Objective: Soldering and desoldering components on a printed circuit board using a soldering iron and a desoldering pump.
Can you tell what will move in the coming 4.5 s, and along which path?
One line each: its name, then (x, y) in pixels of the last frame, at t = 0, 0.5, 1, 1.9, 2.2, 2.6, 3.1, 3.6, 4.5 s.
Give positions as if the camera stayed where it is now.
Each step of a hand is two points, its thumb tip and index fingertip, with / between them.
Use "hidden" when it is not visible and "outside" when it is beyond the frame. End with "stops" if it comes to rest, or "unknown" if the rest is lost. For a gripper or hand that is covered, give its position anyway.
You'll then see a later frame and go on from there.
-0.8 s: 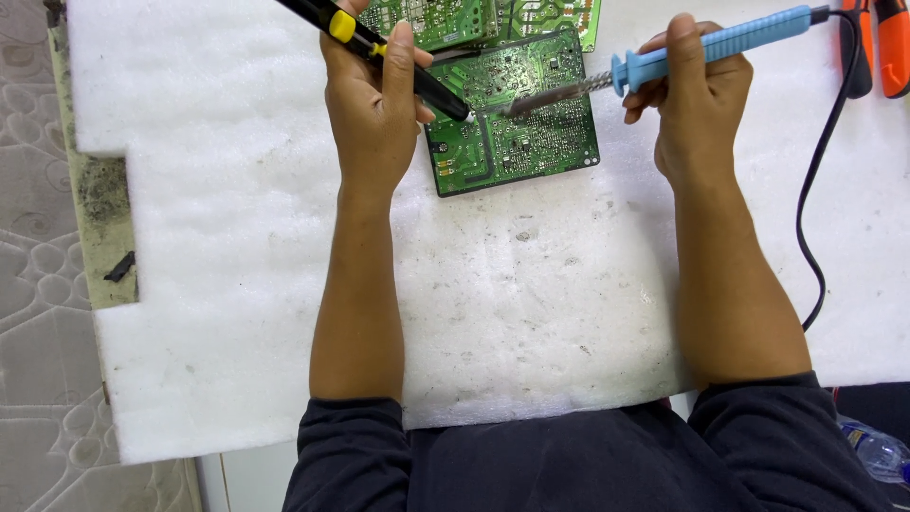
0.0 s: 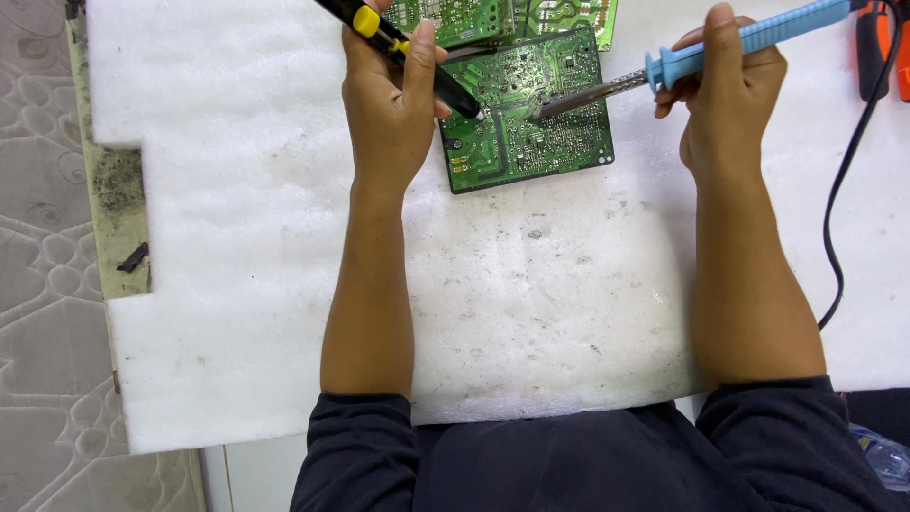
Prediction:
blue-handled soldering iron: (680, 64) (681, 67) (677, 59) (706, 61) (746, 47) (759, 40) (748, 37) (740, 26) (631, 23)
black and yellow desoldering pump: (392, 41) (389, 41) (385, 38) (390, 38) (390, 39) (387, 36) (408, 40) (403, 39) (330, 31)
left hand: (422, 30)/(397, 2) (419, 31)/(396, 3) (419, 31)/outside (428, 34)/outside (426, 33)/outside (427, 30)/(406, 18) (448, 40)/(418, 0) (440, 37)/(416, 7) (361, 14)/(344, 15)
right hand: (721, 8)/(680, 49) (722, 11)/(679, 54) (715, 9)/(674, 47) (756, 2)/(706, 52) outside/(750, 38) outside/(771, 27) outside/(759, 28) outside/(752, 17) outside/(627, 12)

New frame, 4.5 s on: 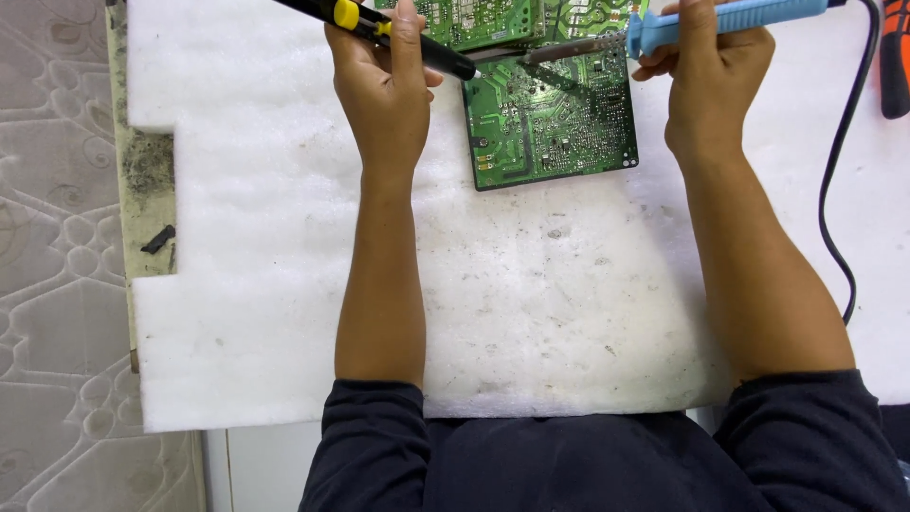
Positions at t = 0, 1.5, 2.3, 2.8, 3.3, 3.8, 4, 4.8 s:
blue-handled soldering iron: (661, 30) (671, 75) (694, 71) (678, 69) (692, 57) (714, 44) (685, 60) (703, 45)
black and yellow desoldering pump: (371, 24) (420, 34) (431, 36) (429, 37) (425, 34) stops
left hand: (403, 9)/(385, 10) (457, 29)/outside (467, 31)/(449, 3) (466, 31)/(449, 3) (461, 30)/outside (453, 26)/outside stops
right hand: outside/(658, 19) (709, 22)/(673, 59) (739, 8)/(696, 53) (717, 13)/(678, 54) (734, 4)/(694, 44) outside/(717, 33) (733, 5)/(690, 44) outside/(704, 32)

